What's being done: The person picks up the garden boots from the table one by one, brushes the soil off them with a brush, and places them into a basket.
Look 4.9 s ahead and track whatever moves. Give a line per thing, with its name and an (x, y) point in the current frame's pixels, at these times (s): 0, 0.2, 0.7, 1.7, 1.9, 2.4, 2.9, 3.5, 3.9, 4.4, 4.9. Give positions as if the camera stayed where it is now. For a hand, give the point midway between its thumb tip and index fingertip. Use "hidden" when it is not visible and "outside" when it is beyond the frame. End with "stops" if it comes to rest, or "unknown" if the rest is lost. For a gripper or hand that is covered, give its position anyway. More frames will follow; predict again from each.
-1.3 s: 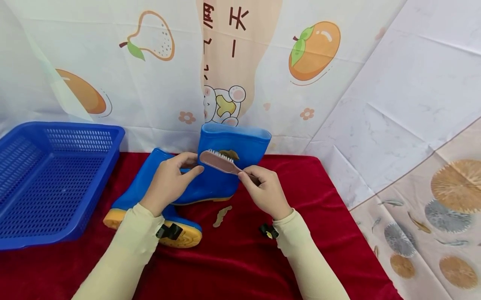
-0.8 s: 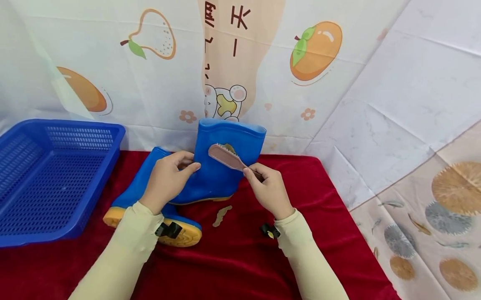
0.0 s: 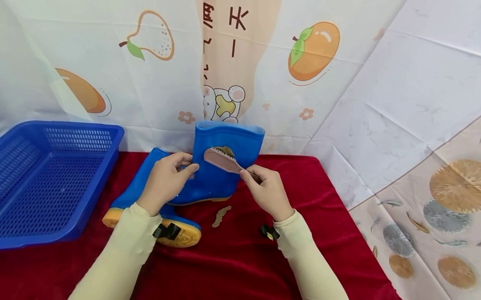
blue rubber boot with yellow sole: (213, 173) (212, 173) (214, 175) (214, 174) (213, 172) (212, 171) (214, 174) (211, 171) (206, 167) (213, 172) (210, 169)
pink cleaning brush: (227, 163) (229, 164) (227, 163) (227, 165) (231, 162) (237, 164) (227, 166) (236, 166) (240, 162) (229, 165) (237, 163)
left hand: (193, 163) (193, 162) (195, 162) (194, 161) (193, 161) (191, 160) (193, 161) (190, 159) (185, 156) (193, 159) (188, 157)
right hand: (239, 178) (242, 178) (241, 178) (240, 179) (243, 176) (249, 176) (238, 179) (248, 178) (252, 175) (241, 176) (248, 175)

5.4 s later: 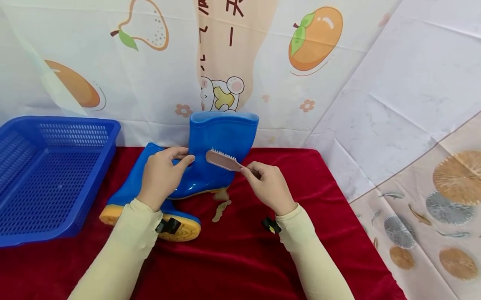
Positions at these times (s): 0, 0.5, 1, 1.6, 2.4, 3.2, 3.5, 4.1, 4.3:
pink cleaning brush: (228, 163) (232, 154) (231, 161) (237, 156) (230, 155) (243, 148) stops
brown clump of soil: (221, 194) (239, 227) stops
right hand: (239, 173) (244, 169) (242, 173) (246, 168) (240, 169) (252, 171) (252, 171) (256, 172) (257, 173)

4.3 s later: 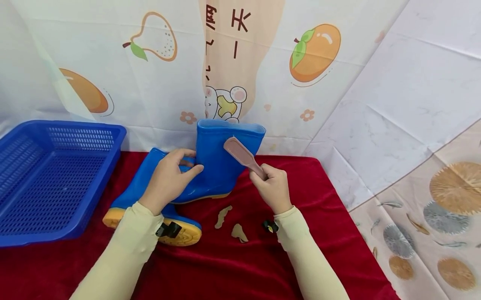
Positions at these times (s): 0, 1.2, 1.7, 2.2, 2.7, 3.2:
blue rubber boot with yellow sole: (216, 170) (217, 170) (216, 172) (212, 159) (202, 144) (181, 131)
left hand: (196, 160) (205, 160) (204, 163) (202, 150) (190, 134) (167, 121)

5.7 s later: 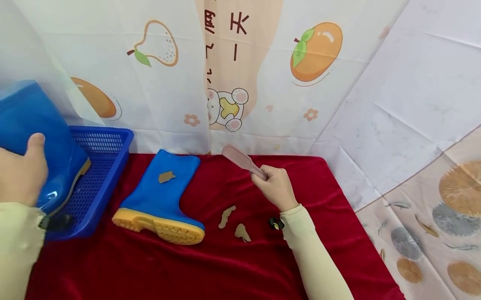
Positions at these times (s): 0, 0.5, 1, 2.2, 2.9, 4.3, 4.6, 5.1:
blue rubber boot with yellow sole: (159, 197) (159, 197) (159, 197) (159, 197) (162, 197) (163, 183) (162, 183) (138, 157)
brown clump of soil: (166, 177) (166, 177) (166, 177) (166, 177) (167, 176) (158, 167) (158, 170) (136, 147)
left hand: outside (152, 157) (152, 160) (143, 174) (135, 182) (145, 157) (141, 159) (119, 140)
right hand: (259, 180) (257, 181) (254, 181) (250, 182) stops

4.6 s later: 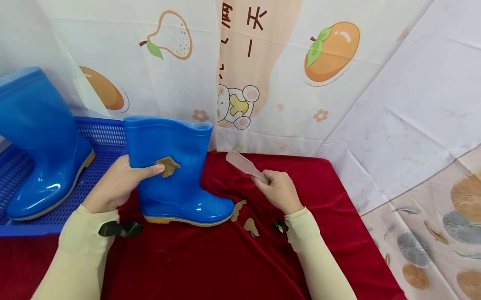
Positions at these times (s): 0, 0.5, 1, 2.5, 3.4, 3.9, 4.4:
blue rubber boot with yellow sole: (173, 179) (152, 151) (184, 162) (197, 162) (202, 164) (197, 161) (203, 164)
pink cleaning brush: (247, 167) (247, 166) (256, 157) (255, 158) (254, 157) (253, 157) (248, 145)
brown clump of soil: (168, 166) (149, 141) (179, 153) (193, 153) (200, 155) (192, 151) (200, 155)
left hand: (150, 154) (131, 133) (164, 147) (176, 157) (169, 144) (162, 142) (170, 144)
right hand: (260, 184) (259, 183) (263, 179) (262, 179) (257, 168) (258, 167) (253, 159)

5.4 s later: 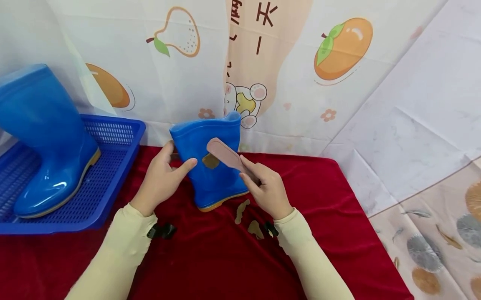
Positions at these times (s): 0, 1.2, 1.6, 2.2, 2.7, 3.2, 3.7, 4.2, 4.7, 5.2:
blue rubber boot with yellow sole: (213, 168) (211, 165) (214, 166) (207, 164) (210, 164) (214, 166) (205, 160) (205, 161) (202, 160) (216, 165)
pink cleaning brush: (229, 157) (229, 163) (229, 161) (230, 163) (227, 162) (227, 161) (227, 164) (228, 163) (227, 171) (223, 165)
brown clump of soil: (210, 161) (208, 159) (208, 159) (208, 159) (208, 159) (208, 159) (206, 155) (205, 159) (212, 243) (207, 246)
left hand: (186, 147) (182, 146) (195, 156) (188, 156) (192, 158) (194, 159) (184, 153) (186, 153) (182, 152) (196, 157)
right hand: (238, 167) (237, 171) (238, 170) (236, 171) (236, 171) (235, 170) (235, 172) (234, 172) stops

